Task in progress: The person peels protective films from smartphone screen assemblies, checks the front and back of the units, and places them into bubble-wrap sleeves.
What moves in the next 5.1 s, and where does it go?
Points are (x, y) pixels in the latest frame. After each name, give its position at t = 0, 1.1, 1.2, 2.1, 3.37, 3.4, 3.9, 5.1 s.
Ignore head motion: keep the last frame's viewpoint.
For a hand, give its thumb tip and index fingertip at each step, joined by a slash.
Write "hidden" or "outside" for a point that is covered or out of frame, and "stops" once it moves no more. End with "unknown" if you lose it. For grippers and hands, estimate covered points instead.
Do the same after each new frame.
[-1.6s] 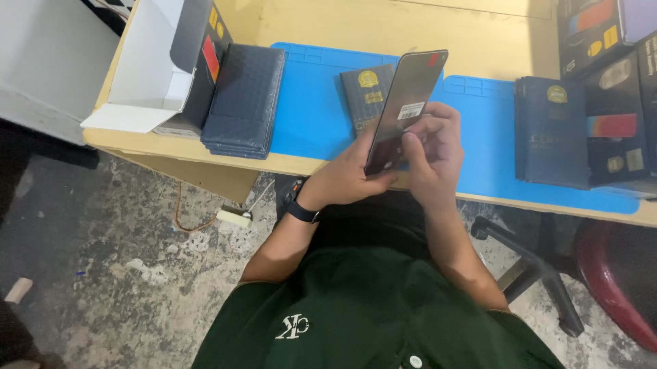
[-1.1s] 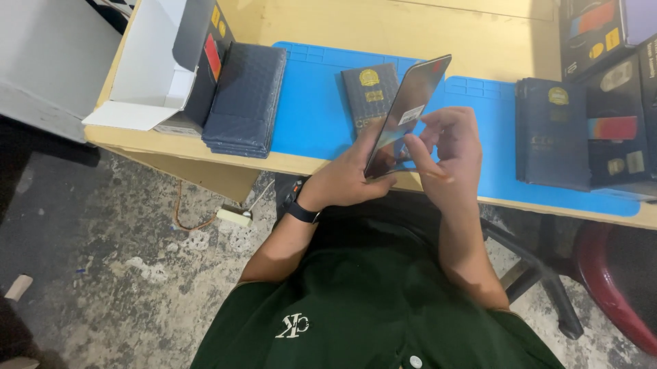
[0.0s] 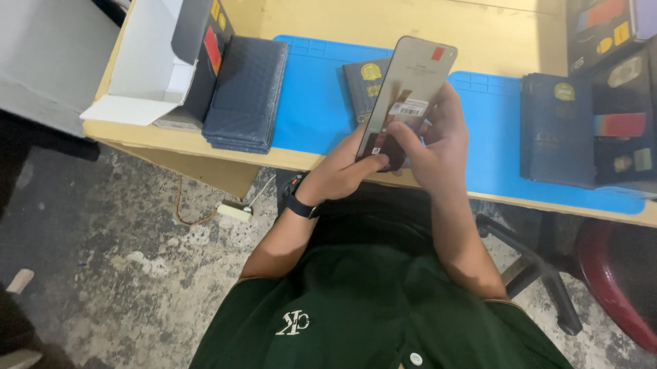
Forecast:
smartphone screen assembly: (408, 103) (438, 99) (435, 100) (427, 86) (433, 121) (433, 121) (434, 123) (431, 128)
clear protective film with yellow label: hidden (439, 98) (437, 99) (396, 126) (430, 162) (428, 162) (426, 162) (431, 131)
left hand: (387, 156)/(398, 117) (390, 154)/(398, 134) (387, 153)/(397, 133) (382, 144)/(387, 115) (369, 131)/(382, 107) (369, 131)/(379, 100) (366, 130)/(368, 89) (367, 134)/(375, 96)
right hand: (400, 120)/(434, 71) (437, 135)/(442, 92) (464, 109)/(468, 79) (395, 165)/(395, 171) (496, 171)/(491, 175) (496, 172)/(490, 174) (495, 171)/(490, 173) (507, 153)/(508, 150)

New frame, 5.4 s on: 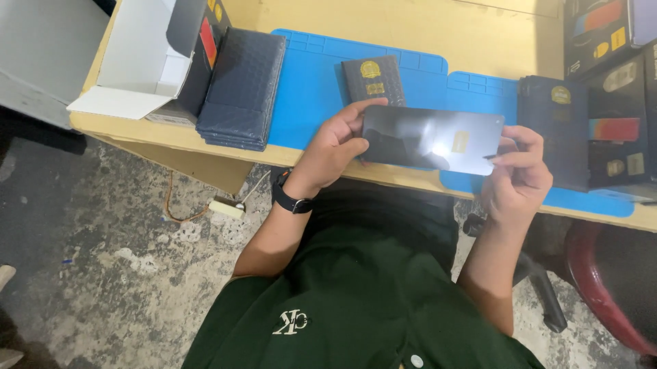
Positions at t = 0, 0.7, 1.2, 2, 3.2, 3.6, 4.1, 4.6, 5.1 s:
smartphone screen assembly: (432, 138) (431, 150) (433, 153) (435, 154) (434, 146) (421, 92) (428, 92) (418, 84) (429, 89)
clear protective film with yellow label: (432, 139) (432, 150) (434, 150) (439, 143) (439, 146) (424, 89) (429, 91) (418, 84) (429, 89)
left hand: (366, 139)/(388, 102) (368, 139)/(362, 155) (372, 131)/(391, 130) (377, 132)/(393, 127) (375, 131)/(390, 122) (367, 133)/(372, 116) (369, 134)/(375, 119) (372, 140)/(367, 111) (385, 144)/(387, 104)
right hand: (499, 156)/(494, 169) (502, 170)/(495, 170) (506, 157)/(501, 157) (513, 148)/(510, 150) (525, 159)/(522, 165) (408, 186)/(413, 133) (467, 138)/(477, 86) (408, 137)/(405, 111) (415, 140)/(409, 123)

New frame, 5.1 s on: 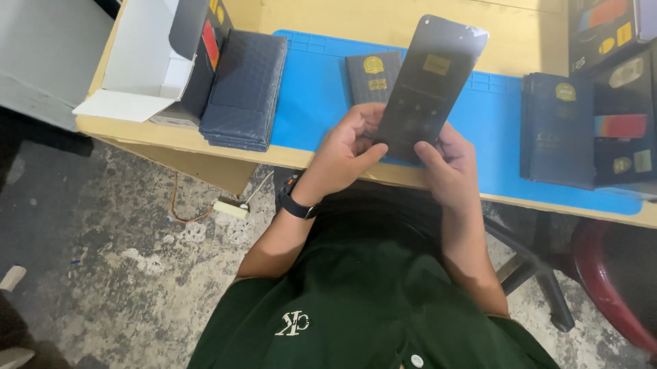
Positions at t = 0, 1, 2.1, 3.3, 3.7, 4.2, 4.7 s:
smartphone screen assembly: (430, 89) (384, 93) (451, 96) (512, 122) (527, 124) (537, 130) (531, 130)
clear protective film with yellow label: (430, 89) hidden (451, 96) (512, 122) (527, 124) (537, 130) (531, 130)
dark bubble-wrap sleeve: (372, 81) (372, 81) (372, 81) (386, 93) (379, 104) (369, 130) (366, 140)
left hand: (387, 144)/(388, 104) (370, 141)/(376, 88) (402, 149)/(440, 111) (404, 152)/(436, 130) (386, 144)/(423, 137) (297, 100)/(329, 82) (385, 148)/(381, 150)
right hand: (416, 140)/(410, 123) (389, 159)/(394, 125) (438, 165)/(442, 103) (488, 148)/(509, 113) (506, 147)/(528, 117) (511, 150)/(539, 115) (506, 152)/(535, 118)

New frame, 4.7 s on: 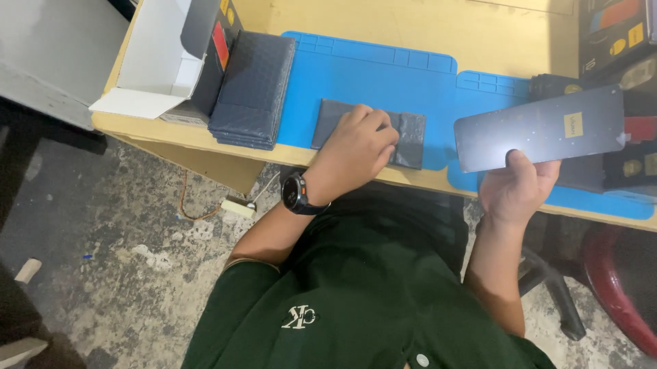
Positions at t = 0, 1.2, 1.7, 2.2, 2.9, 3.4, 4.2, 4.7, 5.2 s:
smartphone screen assembly: (539, 129) (509, 120) (515, 128) (514, 121) (486, 136) hidden hidden hidden hidden
clear protective film with yellow label: (539, 129) (509, 120) (515, 128) (514, 121) (486, 136) hidden hidden hidden hidden
dark bubble-wrap sleeve: (370, 134) (371, 133) (370, 142) (377, 143) (392, 142) (408, 139) (412, 166) (400, 177) (406, 185)
left hand: (391, 145)/(386, 148) (417, 178)/(425, 116) (413, 174)/(443, 128) (414, 174)/(445, 116) (437, 170)/(466, 112) (448, 161)/(462, 111) (420, 145)/(437, 94) (402, 145)/(419, 131) (408, 150)/(415, 146)
right hand: (513, 151)/(542, 117) (491, 142)/(505, 118) (496, 157)/(508, 128) (486, 145)/(513, 111) (476, 160)/(491, 120) (480, 158)/(480, 134) (472, 148)/(484, 121) (449, 156)/(436, 148) (442, 165)/(439, 157)

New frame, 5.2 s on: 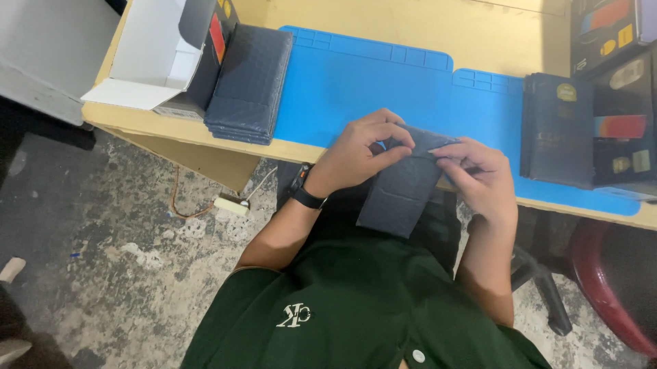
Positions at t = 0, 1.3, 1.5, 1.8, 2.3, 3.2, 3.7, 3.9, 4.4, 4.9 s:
dark bubble-wrap sleeve: (407, 182) (446, 151) (545, 138) (570, 133) stops
dark bubble-wrap sleeve: (248, 80) (248, 80) (248, 80) (248, 80) (248, 80) (249, 82) (262, 99) (295, 126) (418, 203) (442, 142)
left hand: (409, 147)/(416, 143) (399, 135)/(402, 94) (404, 142)/(417, 120) (416, 169)/(425, 147) (416, 162)/(420, 145) (245, 145)/(252, 109) (247, 149)/(262, 134) (282, 166)/(293, 156) (378, 184)/(384, 191) (408, 145)/(418, 99)
right hand: (441, 163)/(438, 155) (503, 194)/(439, 157) (536, 192)/(565, 133) (539, 160)/(557, 139) (532, 150)/(552, 130) (520, 179)/(510, 179) (483, 167)/(475, 171) (483, 168)/(472, 171) (490, 200)/(470, 133) (463, 149)/(506, 105)

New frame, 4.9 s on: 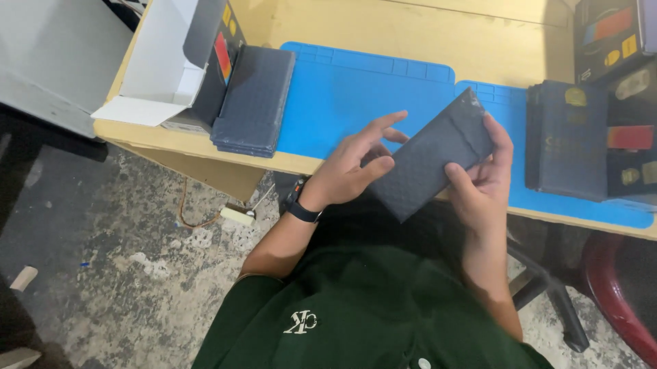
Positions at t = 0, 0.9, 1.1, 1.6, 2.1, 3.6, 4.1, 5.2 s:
dark bubble-wrap sleeve: (431, 156) (408, 138) (406, 140) (407, 142) (413, 142) (420, 143) (411, 133) (418, 140)
left hand: (393, 160)/(404, 115) (378, 175)/(398, 121) (375, 174)/(395, 127) (371, 174)/(399, 133) (374, 170)/(403, 131) (370, 166)/(406, 143) (365, 160)/(395, 135) (359, 153)/(394, 141)
right hand: (452, 162)/(494, 119) (440, 165)/(461, 130) (440, 164)/(452, 139) (455, 153)/(460, 150) (499, 140)/(501, 145) (509, 140)/(511, 146) (491, 175)/(478, 165) (502, 157)/(500, 166)

